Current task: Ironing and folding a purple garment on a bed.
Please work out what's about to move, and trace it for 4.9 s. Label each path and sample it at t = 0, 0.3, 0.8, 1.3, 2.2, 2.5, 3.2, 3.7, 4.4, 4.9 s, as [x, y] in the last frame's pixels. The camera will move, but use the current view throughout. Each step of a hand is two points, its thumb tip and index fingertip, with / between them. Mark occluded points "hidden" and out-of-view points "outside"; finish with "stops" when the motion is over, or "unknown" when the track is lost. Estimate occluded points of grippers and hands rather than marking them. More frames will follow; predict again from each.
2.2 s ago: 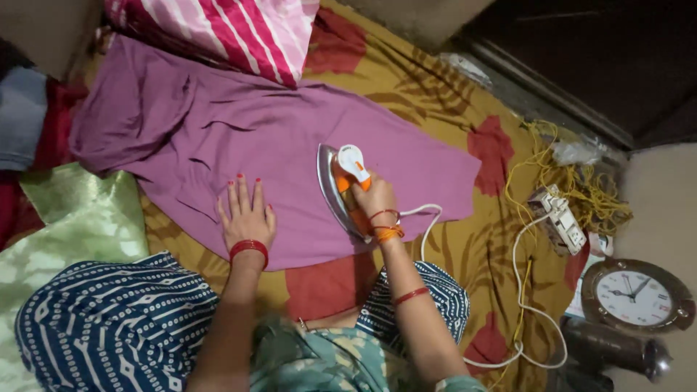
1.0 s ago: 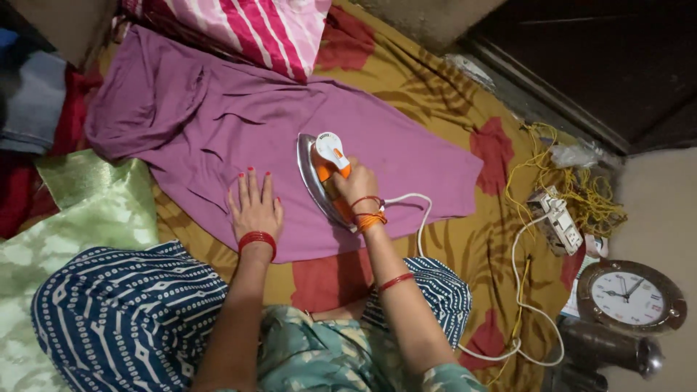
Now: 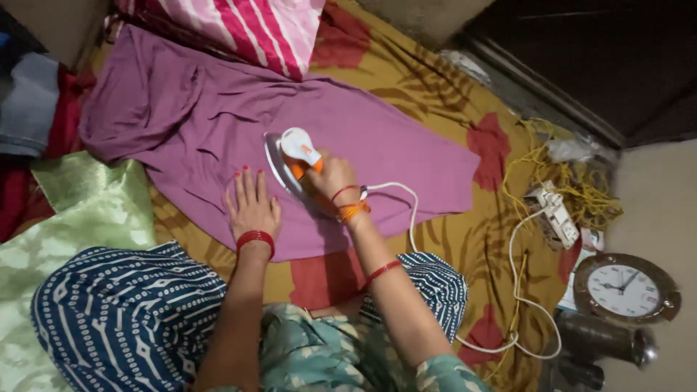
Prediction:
orange and white iron: [301, 172] [296, 178] [294, 142] [295, 183] [296, 186] [303, 202] [304, 192] [314, 211] [319, 216] [332, 197]
left hand: [274, 199]/[260, 171] [274, 200]/[259, 172] [275, 199]/[261, 171] [272, 205]/[260, 178] [269, 212]/[253, 184] [271, 215]/[257, 184] [272, 217]/[259, 185] [276, 217]/[265, 186] [288, 223]/[281, 195] [287, 225]/[282, 195]
right hand: [310, 168]/[316, 156] [303, 174]/[309, 161] [302, 137]/[309, 127] [301, 176]/[307, 166] [302, 178]/[307, 165] [305, 197]/[314, 185] [309, 184]/[318, 174] [319, 209]/[325, 192] [326, 214]/[335, 201] [337, 191]/[346, 181]

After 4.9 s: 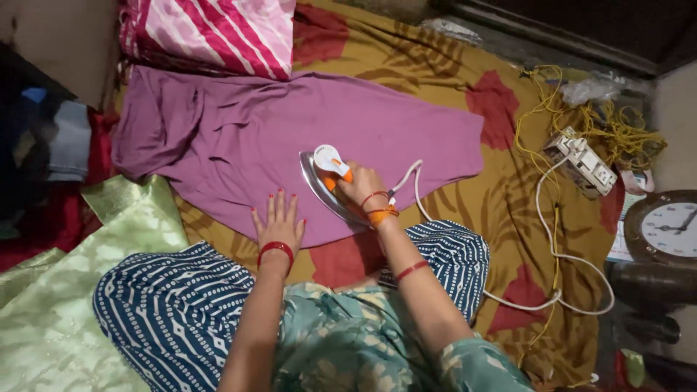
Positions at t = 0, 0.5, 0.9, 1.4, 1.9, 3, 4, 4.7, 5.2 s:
orange and white iron: [337, 186] [359, 188] [389, 179] [428, 192] [500, 173] [539, 249] [535, 230] [534, 215] [551, 191]
left hand: [302, 221]/[293, 194] [304, 222]/[295, 195] [308, 226]/[299, 197] [309, 225]/[298, 194] [290, 229]/[279, 197] [453, 227]/[454, 211] [469, 231]/[473, 228] [360, 212]/[364, 185] [358, 217]/[361, 187]
right hand: [339, 179]/[347, 169] [359, 185]/[367, 174] [369, 176]/[376, 166] [394, 186]/[394, 179] [489, 194]/[497, 189] [528, 261]/[542, 265] [520, 238]/[531, 240] [521, 223]/[529, 223] [493, 200]/[500, 197]

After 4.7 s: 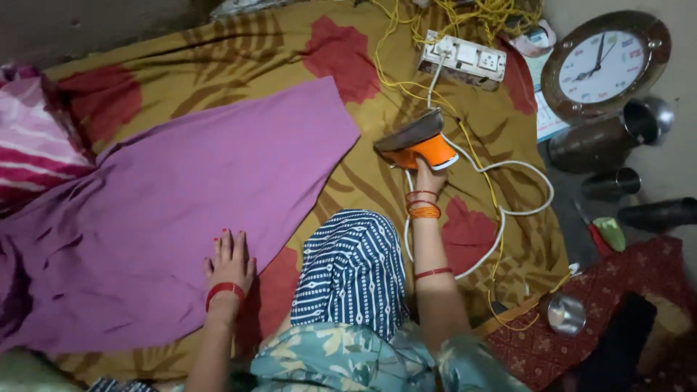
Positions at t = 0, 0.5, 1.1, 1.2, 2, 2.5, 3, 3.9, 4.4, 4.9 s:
orange and white iron: [418, 143] [394, 125] stops
purple garment: [174, 223] [174, 223] [171, 229] [168, 232] [169, 209] [168, 211] [164, 214] [156, 213] [165, 209] [190, 213]
left hand: [252, 260]/[239, 232] [253, 266]/[235, 237] [252, 272]/[234, 241] [253, 273]/[234, 242] [170, 330]/[138, 294] [142, 325]/[140, 284] [143, 312]/[140, 291] [147, 279]/[160, 283] [91, 279]/[69, 299] [121, 310]/[71, 343]
right hand: [417, 154]/[426, 148] [360, 165]/[364, 156] [326, 134]/[347, 119] [328, 129]/[355, 118] [255, 246]/[234, 226] [309, 145]/[317, 122] [260, 223]/[250, 219] [218, 211]/[208, 204] [248, 194]/[237, 184] [274, 209]/[271, 206]

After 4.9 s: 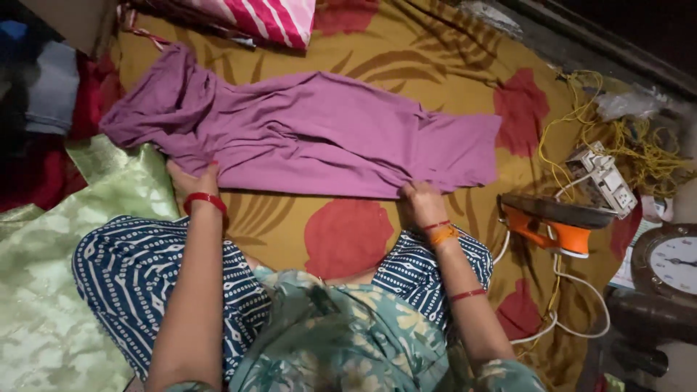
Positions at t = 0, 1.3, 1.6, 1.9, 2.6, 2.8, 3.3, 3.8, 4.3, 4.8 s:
purple garment: [303, 133] [351, 161] [367, 160] [359, 158] [362, 162] [364, 161] [367, 160] [349, 165] [350, 156] [333, 156]
left hand: [216, 165]/[164, 158] [385, 166]/[390, 141] [394, 156]/[396, 130] [345, 122]/[343, 104] [333, 129]/[322, 109] [337, 126]/[330, 119] [347, 117]/[345, 108] [398, 183]/[405, 159] [425, 189]/[422, 175] [378, 166]/[370, 145]
right hand: [403, 198]/[403, 195] [499, 172]/[508, 168] [485, 165]/[509, 153] [456, 159]/[469, 138] [475, 147]/[485, 125] [474, 144]/[479, 133] [471, 139]/[488, 126] [497, 165]/[532, 150] [485, 161]/[487, 160] [475, 167]/[477, 158]

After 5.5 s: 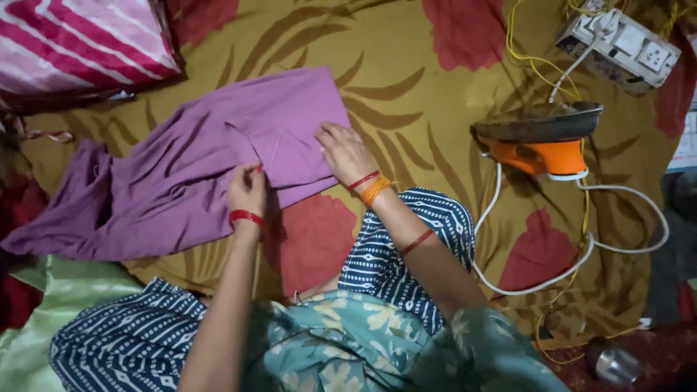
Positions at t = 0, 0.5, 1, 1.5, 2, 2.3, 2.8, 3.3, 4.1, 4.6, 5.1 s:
purple garment: [196, 169] [189, 172] [194, 170] [201, 165] [212, 162] [246, 158] [254, 157] [254, 158] [254, 157] [230, 163] [227, 161]
left hand: [256, 170]/[253, 165] [264, 176]/[263, 158] [268, 171]/[248, 149] [266, 173]/[245, 147] [283, 174]/[261, 147] [316, 178]/[307, 149] [287, 183]/[273, 148] [293, 186]/[279, 146] [293, 185]/[279, 145] [198, 203]/[190, 187] [128, 214]/[119, 186]
right hand: [321, 152]/[316, 134] [313, 158]/[316, 129] [313, 161]/[316, 130] [343, 133]/[345, 111] [360, 127]/[351, 103] [396, 121]/[400, 100] [307, 185]/[295, 139] [311, 160]/[309, 146] [303, 180]/[297, 133] [291, 192]/[274, 163] [273, 228]/[259, 197]

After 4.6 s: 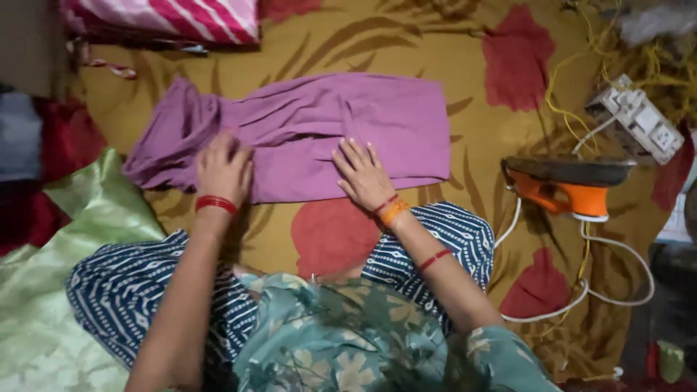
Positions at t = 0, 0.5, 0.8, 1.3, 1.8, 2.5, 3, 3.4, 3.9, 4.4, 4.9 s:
purple garment: [294, 139] [286, 138] [286, 139] [273, 143] [278, 145] [277, 138] [292, 137] [314, 133] [363, 125] [380, 119] [352, 118]
left hand: [251, 167]/[249, 150] [176, 160]/[178, 131] [171, 147]/[142, 123] [184, 169]/[141, 144] [170, 174]/[162, 154] [197, 180]/[160, 141] [169, 151]/[146, 140] [194, 121]/[177, 113] [359, 127]/[354, 111] [332, 147]/[333, 128] [273, 156]/[262, 145]
right hand: [339, 182]/[334, 151] [312, 210]/[309, 177] [285, 206]/[283, 173] [210, 197]/[202, 170] [208, 176]/[209, 170] [215, 181]/[214, 167] [261, 186]/[258, 163] [358, 166]/[357, 138] [425, 120]/[426, 112] [376, 139]/[376, 116] [360, 151]/[356, 131]

